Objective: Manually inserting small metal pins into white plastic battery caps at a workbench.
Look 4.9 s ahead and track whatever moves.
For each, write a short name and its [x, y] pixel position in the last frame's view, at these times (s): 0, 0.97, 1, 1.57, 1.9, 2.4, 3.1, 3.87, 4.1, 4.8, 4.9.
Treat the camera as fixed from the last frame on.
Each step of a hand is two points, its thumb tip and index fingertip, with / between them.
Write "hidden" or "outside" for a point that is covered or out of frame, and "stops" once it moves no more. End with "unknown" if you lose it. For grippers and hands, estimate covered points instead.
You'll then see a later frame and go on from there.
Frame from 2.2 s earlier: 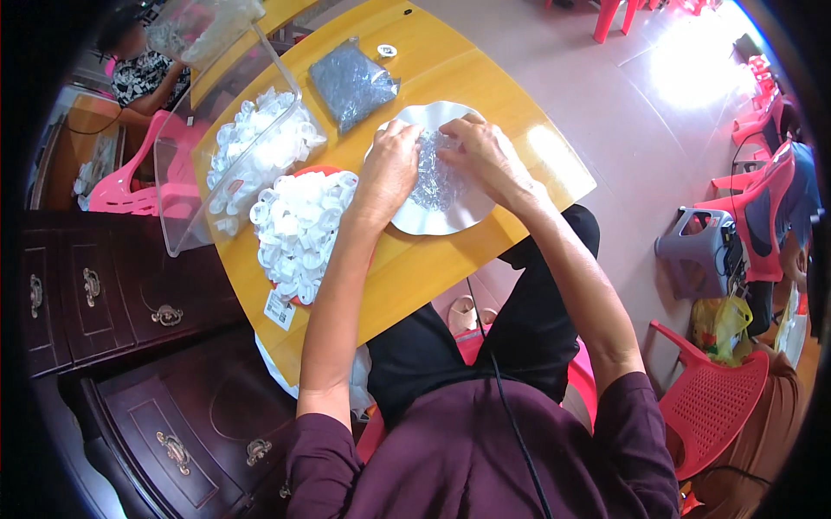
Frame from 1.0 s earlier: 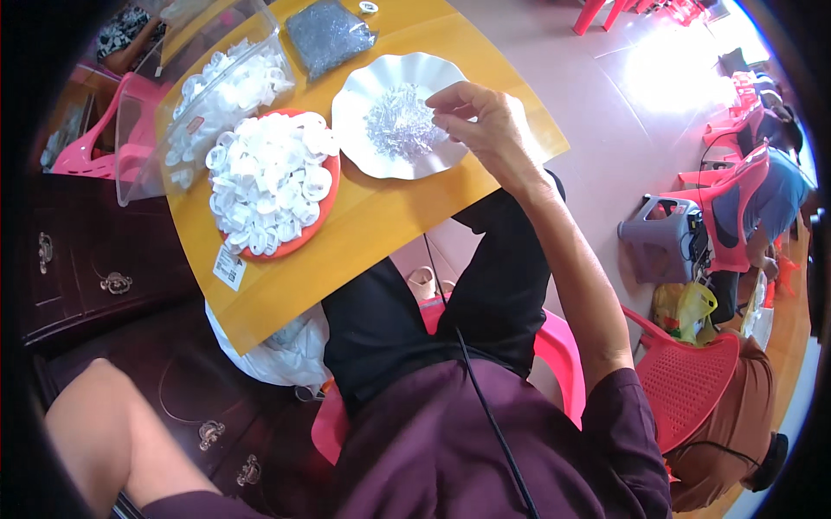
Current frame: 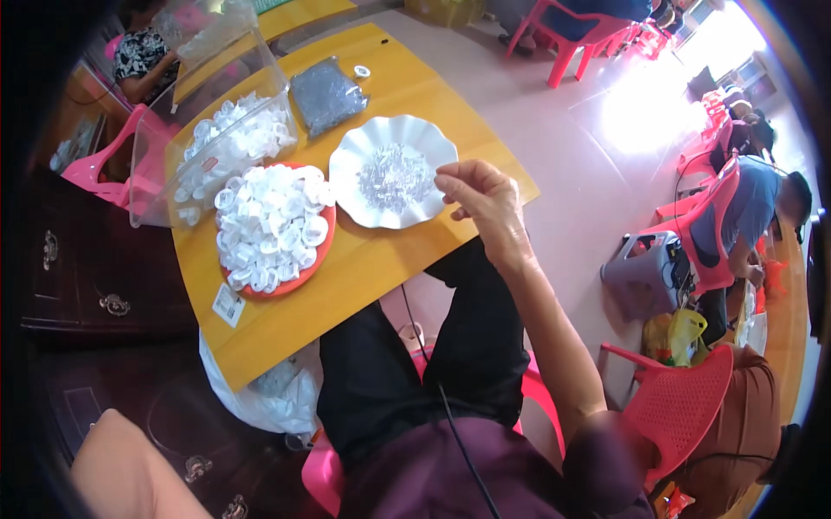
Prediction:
white plastic battery cap: hidden hidden hidden hidden hidden [256, 245] [372, 278] [359, 272] [360, 276] [367, 291] [366, 293]
small metal pin: hidden [386, 292] [384, 297] [357, 299] [359, 288] [380, 291] [386, 287] [378, 283] [378, 281] [383, 298] [383, 301]
left hand: [75, 299]/[101, 193] [373, 292]/[374, 288] [373, 296]/[373, 292] [306, 297]/[302, 296] [253, 237]/[230, 215] [270, 262]/[246, 229] [381, 300]/[360, 257] [345, 280]/[350, 254] [341, 278]/[352, 256] [347, 290]/[364, 271] [348, 291]/[364, 272]
right hand: [444, 176]/[444, 175] [392, 293]/[394, 285] [390, 295]/[392, 288] [364, 301]/[366, 297] [369, 288]/[370, 286] [389, 292]/[390, 291] [392, 295]/[398, 283] [389, 292]/[392, 284] [387, 289]/[391, 280] [391, 305]/[394, 296] [391, 308]/[395, 298]

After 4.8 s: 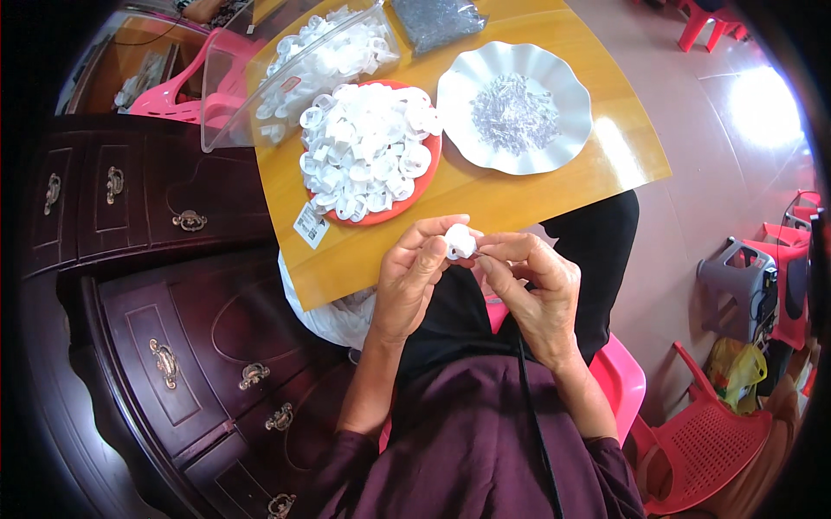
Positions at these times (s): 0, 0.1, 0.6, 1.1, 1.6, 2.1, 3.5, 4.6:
white plastic battery cap: [460, 241] [459, 243] [467, 252] [479, 257] [487, 233] [270, 45] hidden hidden
small metal pin: [476, 254] [476, 258] [480, 263] [493, 265] [498, 242] hidden hidden hidden
small metal pin: hidden hidden hidden hidden hidden hidden [450, 206] [442, 249]
left hand: [437, 239]/[460, 216] [438, 241]/[460, 217] [457, 270]/[466, 230] [478, 283]/[479, 236] [486, 260]/[487, 224] [277, 52]/[269, 22] [439, 224]/[449, 209] [345, 227]/[339, 220]
right hand: [483, 264]/[489, 255] [483, 268]/[489, 258] [492, 268]/[498, 258] [503, 264]/[504, 258] [506, 241]/[504, 242] [529, 140]/[532, 129] [465, 205]/[457, 194] [448, 251]/[453, 251]

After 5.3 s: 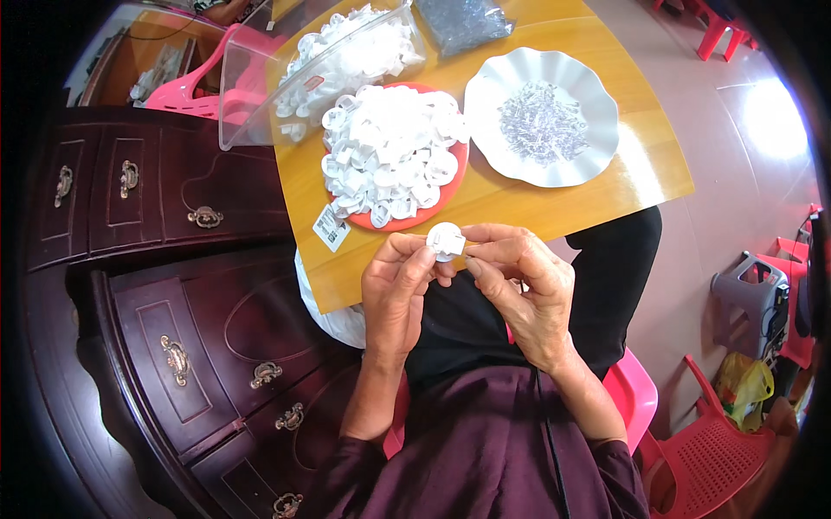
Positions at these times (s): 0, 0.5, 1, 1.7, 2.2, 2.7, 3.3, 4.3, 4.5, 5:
white plastic battery cap: [445, 241] [452, 249] [458, 248] [465, 246] [466, 248] [468, 247] [479, 254] [458, 168] [313, 46] hidden
small metal pin: [465, 256] [473, 260] [476, 255] [485, 251] [484, 253] [485, 253] [494, 251] [475, 169] hidden hidden
left hand: [423, 250]/[430, 245] [430, 248]/[435, 247] [443, 245]/[440, 243] [447, 246]/[447, 240] [446, 245]/[448, 240] [454, 248]/[451, 232] [469, 275]/[467, 229] [451, 191]/[446, 145] [320, 63]/[305, 35] [377, 105]/[375, 76]
right hand: [471, 265]/[476, 254] [480, 273]/[485, 258] [485, 269]/[491, 255] [494, 258]/[498, 252] [495, 262]/[499, 253] [496, 262]/[500, 253] [504, 255]/[503, 248] [522, 197]/[529, 188] [556, 179]/[572, 168] [558, 162]/[567, 167]

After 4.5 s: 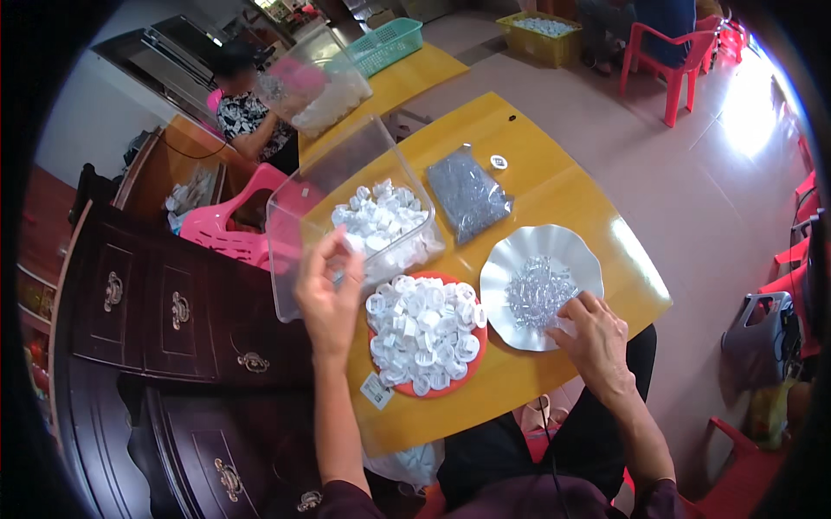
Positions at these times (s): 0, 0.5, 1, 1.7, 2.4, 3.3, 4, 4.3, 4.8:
white plastic battery cap: hidden hidden hidden hidden hidden [451, 389] [477, 398] [471, 386] [478, 385]
small metal pin: hidden hidden [523, 357] [494, 404] [492, 405] [477, 400] [492, 406] [494, 395] [494, 390]
left hand: [360, 260]/[345, 233] [411, 302]/[408, 280] [510, 374]/[515, 355] [494, 407]/[495, 400] [422, 395]/[416, 384] [431, 396]/[437, 388] [463, 402]/[474, 395] [457, 397]/[466, 387] [470, 396]/[475, 383]
right hand: [553, 332]/[566, 319] [553, 318]/[561, 319] [530, 366]/[530, 366] [502, 401]/[501, 395] [497, 412]/[502, 407] [487, 408]/[488, 402] [502, 412]/[506, 406] [505, 401]/[504, 393] [503, 396]/[504, 387]

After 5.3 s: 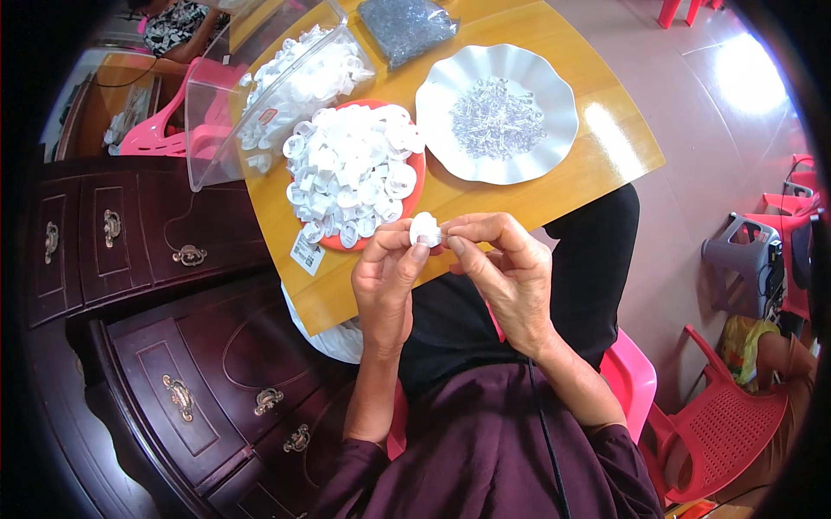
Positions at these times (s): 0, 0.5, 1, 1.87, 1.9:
white plastic battery cap: [425, 231] [427, 233] [427, 239] [448, 245] [449, 244]
small metal pin: [443, 235] [446, 233] [446, 235] [460, 244] [460, 242]
left hand: [420, 245]/[421, 233] [430, 254]/[419, 246] [436, 264]/[411, 223] [452, 267]/[439, 237] [453, 265]/[440, 237]

